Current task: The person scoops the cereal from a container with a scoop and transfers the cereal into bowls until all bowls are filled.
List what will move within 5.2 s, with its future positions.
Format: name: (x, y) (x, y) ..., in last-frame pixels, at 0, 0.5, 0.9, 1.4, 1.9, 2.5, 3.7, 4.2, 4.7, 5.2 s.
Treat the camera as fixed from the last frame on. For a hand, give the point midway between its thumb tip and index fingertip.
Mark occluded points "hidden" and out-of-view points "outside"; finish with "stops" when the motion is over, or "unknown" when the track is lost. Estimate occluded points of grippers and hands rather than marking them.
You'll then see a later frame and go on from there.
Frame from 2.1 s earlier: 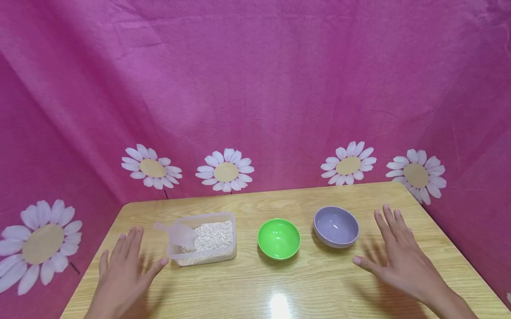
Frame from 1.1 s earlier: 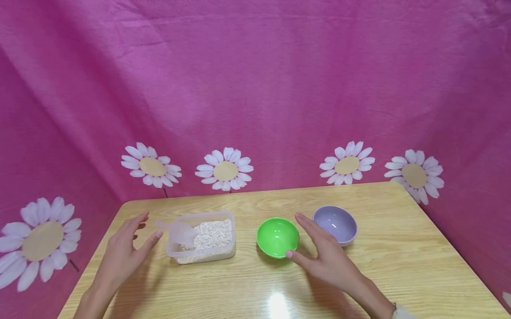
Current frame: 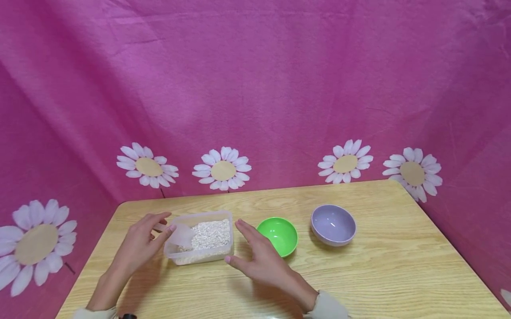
translucent plastic scoop: (178, 235) (178, 234) (177, 235) (177, 236) (179, 237) (181, 237) (183, 235) (179, 227) (180, 220) (208, 216)
left hand: (181, 218) (182, 223) (179, 228) (176, 231) (176, 232) (178, 232) (179, 232) (171, 226) (173, 221) (200, 216)
right hand: (236, 235) (234, 232) (231, 231) (230, 229) (230, 229) (229, 229) (230, 228) (233, 223) (259, 218) (282, 221)

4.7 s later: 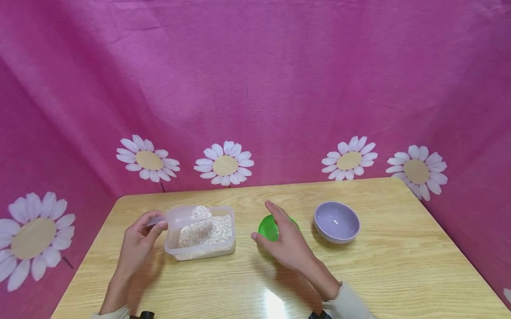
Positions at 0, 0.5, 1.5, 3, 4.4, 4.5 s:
translucent plastic scoop: (182, 216) (210, 212) (248, 219) (258, 218) (193, 223) (189, 224)
left hand: (174, 217) (202, 212) (240, 216) (250, 216) (185, 221) (181, 222)
right hand: (262, 215) (285, 218) (289, 232) (290, 232) (261, 222) (257, 223)

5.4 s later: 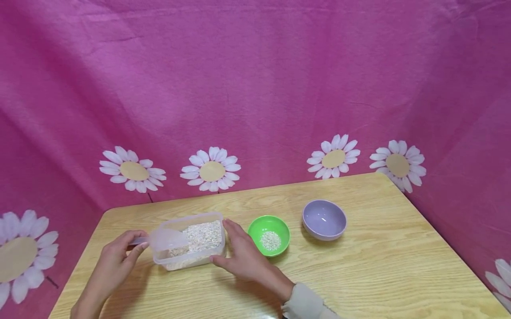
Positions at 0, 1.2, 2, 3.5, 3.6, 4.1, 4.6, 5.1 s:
translucent plastic scoop: (164, 240) (185, 243) (180, 237) (230, 219) (234, 221) (247, 226) (244, 218) (238, 221)
left hand: (157, 236) (182, 240) (174, 235) (223, 218) (226, 219) (240, 220) (237, 214) (231, 218)
right hand: (223, 234) (222, 232) (225, 226) (278, 225) (279, 227) stops

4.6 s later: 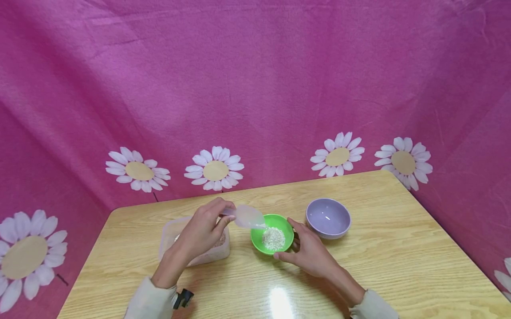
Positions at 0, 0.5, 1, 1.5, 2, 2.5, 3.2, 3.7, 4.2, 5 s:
translucent plastic scoop: (247, 217) (241, 220) (219, 220) (188, 225) (171, 231) (169, 236) (182, 245) (193, 242) (189, 241) (174, 231)
left hand: (240, 213) (234, 217) (210, 219) (181, 224) (166, 230) (164, 234) (182, 239) (193, 238) (188, 237) (171, 231)
right hand: (283, 232) (283, 228) (272, 221) (249, 223) (229, 231) (225, 231) (226, 230) (226, 231) (226, 231) (232, 225)

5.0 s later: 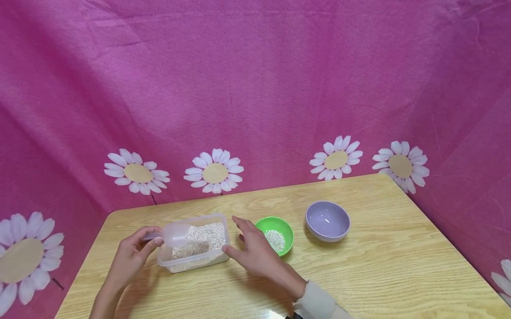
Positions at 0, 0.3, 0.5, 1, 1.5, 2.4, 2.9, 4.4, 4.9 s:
translucent plastic scoop: (173, 234) (174, 232) (183, 228) (213, 218) (237, 224) (250, 226) (245, 220) (200, 223) (177, 232)
left hand: (170, 233) (170, 232) (176, 228) (205, 218) (229, 220) (245, 220) (240, 216) (192, 223) (169, 230)
right hand: (232, 227) (241, 225) (250, 221) (272, 219) (280, 226) (283, 232) (282, 233) (264, 224) (244, 228)

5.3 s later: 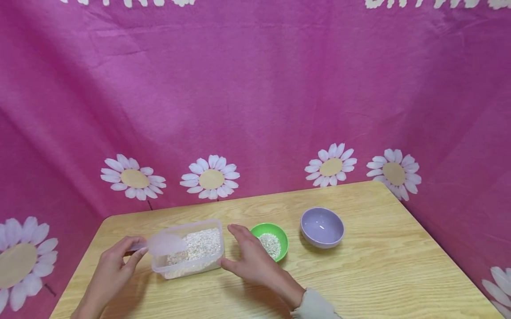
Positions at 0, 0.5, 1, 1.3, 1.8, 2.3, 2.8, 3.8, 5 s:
translucent plastic scoop: (162, 245) (163, 247) (173, 252) (179, 252) (189, 251) (184, 249) (173, 241) (192, 227) (244, 232)
left hand: (155, 242) (158, 241) (171, 245) (177, 246) (189, 247) (182, 244) (168, 239) (184, 227) (237, 227)
right hand: (229, 238) (223, 240) (220, 239) (221, 238) (220, 238) (222, 238) (225, 234) (255, 228) (279, 239)

